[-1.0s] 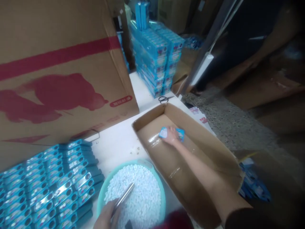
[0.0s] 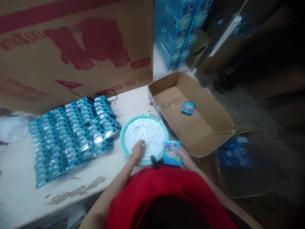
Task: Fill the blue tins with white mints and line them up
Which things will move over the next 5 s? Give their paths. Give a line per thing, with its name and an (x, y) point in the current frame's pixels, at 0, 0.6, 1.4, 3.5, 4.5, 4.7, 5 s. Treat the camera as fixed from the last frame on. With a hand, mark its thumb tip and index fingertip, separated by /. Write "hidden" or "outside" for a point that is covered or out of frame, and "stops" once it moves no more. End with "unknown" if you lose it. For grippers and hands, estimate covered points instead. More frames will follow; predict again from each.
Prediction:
blue mint tin: (173, 153) (162, 144) (153, 146) (155, 140) (153, 143) (159, 142) (164, 141)
narrow metal scoop: (142, 145) (141, 146) (146, 148) hidden (148, 146) (136, 139) (144, 142)
left hand: (145, 146)/(145, 143) (137, 151)/(138, 147) (139, 150)/(139, 152) unknown
right hand: (173, 150)/(170, 145) (163, 148)/(162, 141) (156, 150)/(154, 142) (154, 145)/(158, 136) (157, 148)/(154, 141) (162, 147)/(161, 140) (166, 147)/(168, 139)

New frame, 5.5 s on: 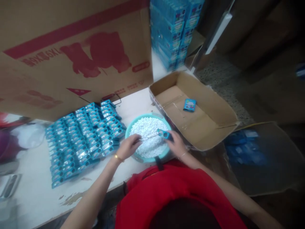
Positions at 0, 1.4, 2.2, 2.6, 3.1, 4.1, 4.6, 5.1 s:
blue mint tin: (164, 134) (169, 134) (157, 140) (135, 145) (118, 132) (119, 138) stops
blue mint tin: (190, 105) (190, 105) (190, 105) (190, 105) (189, 103) (201, 115) (183, 125) (158, 138)
narrow metal scoop: (147, 137) (150, 138) (152, 141) (133, 138) (118, 132) (149, 144) (149, 144) (146, 143)
left hand: (141, 142)/(142, 140) (145, 142)/(145, 139) (145, 142)/(144, 144) (131, 148)/(129, 144) (118, 137)/(114, 136) (149, 146)/(150, 144) (152, 143)/(151, 141) (142, 147)/(143, 145)
right hand: (167, 139)/(166, 132) (171, 139)/(172, 132) (161, 144)/(159, 137) (147, 150)/(145, 140) (190, 105)/(191, 99) (192, 109)/(199, 111) unknown

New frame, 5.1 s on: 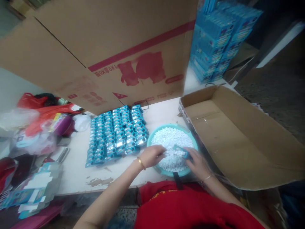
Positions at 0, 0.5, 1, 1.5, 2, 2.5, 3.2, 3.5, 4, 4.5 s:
blue mint tin: (182, 151) (181, 152) (193, 147) (183, 147) (181, 148) (195, 146) (180, 148) (178, 150) (193, 149) (186, 148)
narrow metal scoop: (169, 153) (171, 150) (171, 148) (168, 147) (175, 147) (173, 146) (172, 149) (176, 151) (173, 150) (168, 148)
left hand: (165, 156)/(166, 154) (163, 153)/(164, 154) (172, 150)/(172, 148) (163, 151)/(164, 148) (165, 149)/(165, 150) (174, 150)/(175, 148) (168, 152)/(167, 151) (169, 152)/(168, 155) (174, 152)/(174, 151) (163, 151)/(163, 148)
right hand: (188, 158)/(183, 149) (184, 157)/(182, 149) (191, 153)/(195, 146) (188, 153)/(185, 145) (186, 154)/(182, 146) (194, 152)/(198, 145) (186, 156)/(181, 145) (185, 157)/(180, 147) (193, 155)/(195, 148) (190, 154)/(189, 146)

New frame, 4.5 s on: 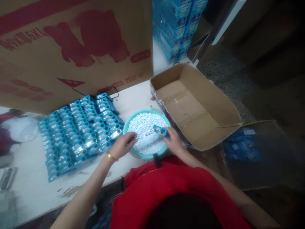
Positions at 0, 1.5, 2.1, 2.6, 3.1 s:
blue mint tin: (160, 131) (160, 131) (157, 133) (158, 143) (136, 150)
narrow metal scoop: (142, 135) (145, 136) (149, 138) (141, 134) (131, 139)
left hand: (137, 140)/(138, 137) (140, 142)/(140, 139) (145, 143)/(144, 141) (140, 141)/(139, 142) (133, 153)/(129, 148)
right hand: (164, 136)/(162, 128) (164, 136)/(162, 129) (160, 138)/(158, 130) (157, 139)/(159, 138) (146, 153)/(145, 139)

